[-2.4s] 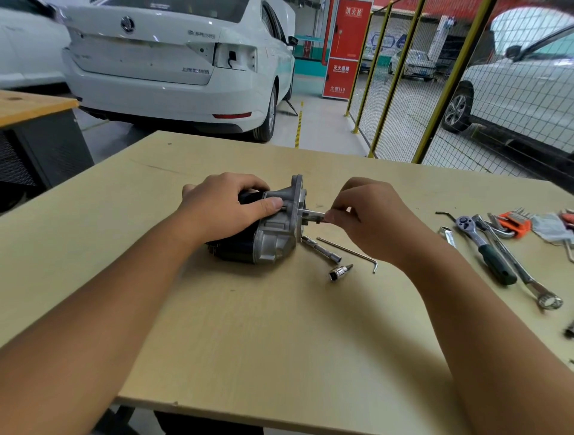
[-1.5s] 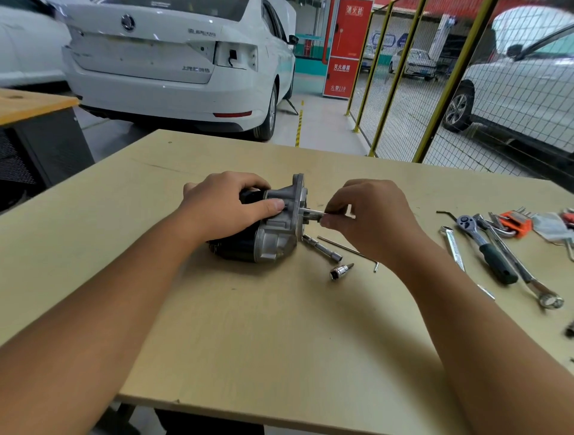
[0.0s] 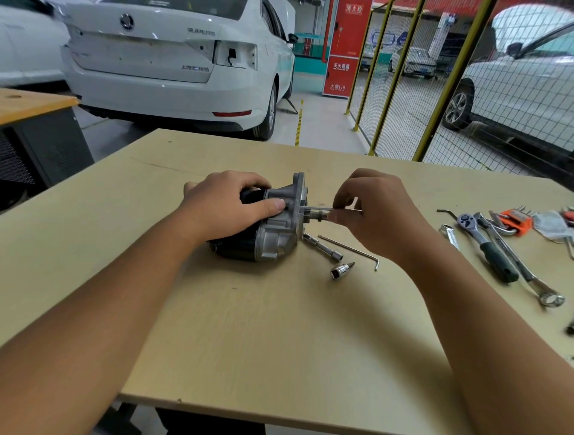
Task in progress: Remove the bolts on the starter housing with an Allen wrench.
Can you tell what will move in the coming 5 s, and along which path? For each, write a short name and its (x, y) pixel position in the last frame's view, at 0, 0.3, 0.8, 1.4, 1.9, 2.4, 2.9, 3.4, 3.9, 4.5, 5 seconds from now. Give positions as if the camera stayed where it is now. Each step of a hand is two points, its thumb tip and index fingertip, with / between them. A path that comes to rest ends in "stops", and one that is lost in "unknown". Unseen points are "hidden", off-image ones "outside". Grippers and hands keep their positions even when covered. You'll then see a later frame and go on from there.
silver Allen wrench: (330, 209) (322, 210) (319, 210) (321, 211) (328, 210) (325, 209) (325, 208) (321, 212) (321, 207) (316, 208) (329, 207)
right hand: (327, 214)/(333, 210) (327, 207)/(328, 214) (322, 205)/(327, 212) (324, 209)/(324, 213) (328, 209)/(330, 210) (326, 206)/(329, 210) (329, 205)/(331, 210) (324, 212)/(329, 223) (323, 205)/(325, 210) (319, 205)/(324, 212) (318, 213)/(327, 208)

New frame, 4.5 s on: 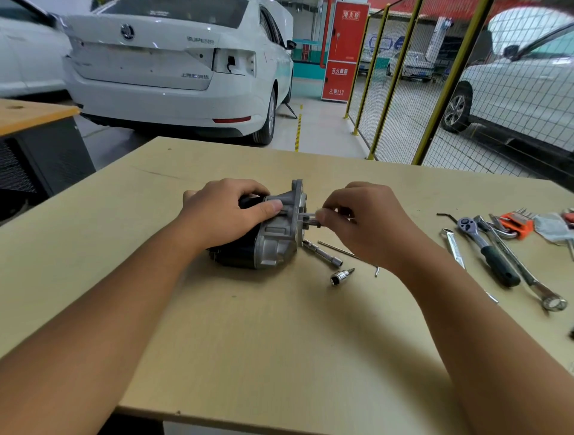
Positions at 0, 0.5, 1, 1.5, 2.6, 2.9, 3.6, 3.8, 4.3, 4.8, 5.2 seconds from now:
silver Allen wrench: (315, 214) (327, 214) (325, 217) (321, 214) (319, 217) (325, 219) (327, 214) (323, 215) (322, 219) (326, 215) (324, 214)
right hand: (317, 212)/(322, 218) (317, 219)/(325, 214) (318, 220)/(323, 218) (326, 210)/(329, 215) (322, 214)/(324, 221) (317, 226)/(327, 222) (319, 214)/(323, 218) (327, 210)/(328, 219) stops

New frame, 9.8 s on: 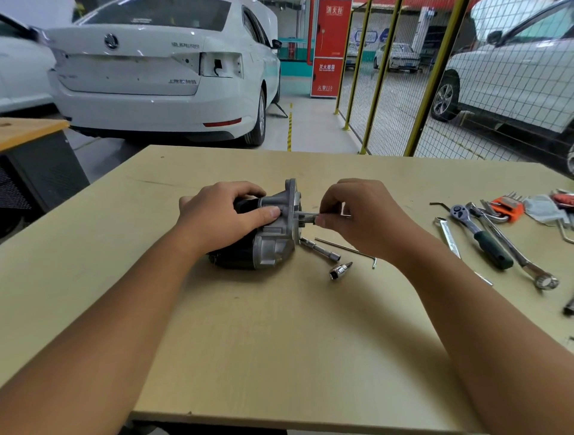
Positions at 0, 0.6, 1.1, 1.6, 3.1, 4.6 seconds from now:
right hand: (315, 218)/(321, 216) (315, 220)/(323, 217) (315, 207)/(320, 210) stops

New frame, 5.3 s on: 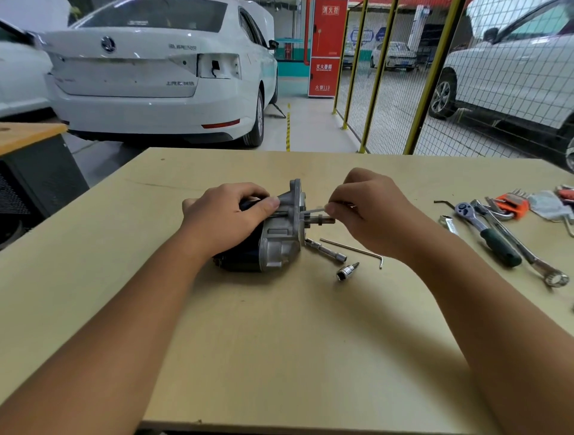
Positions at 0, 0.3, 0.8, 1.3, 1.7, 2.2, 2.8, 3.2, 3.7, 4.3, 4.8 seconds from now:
left hand: (274, 193)/(270, 195) (281, 204)/(270, 194) (282, 204)/(270, 193) (279, 199)/(271, 194) (282, 205)/(268, 193) (281, 205)/(268, 193) (282, 202)/(270, 194) (279, 200)/(270, 194) (281, 202)/(270, 194) stops
right hand: (327, 203)/(326, 209) (322, 216)/(327, 211) (316, 213)/(323, 212) (329, 203)/(325, 208) (324, 218)/(331, 215) (323, 209)/(325, 212) (320, 211)/(323, 213) (326, 207)/(324, 212) (324, 214)/(328, 211) (321, 218)/(328, 213) (321, 217)/(326, 217)

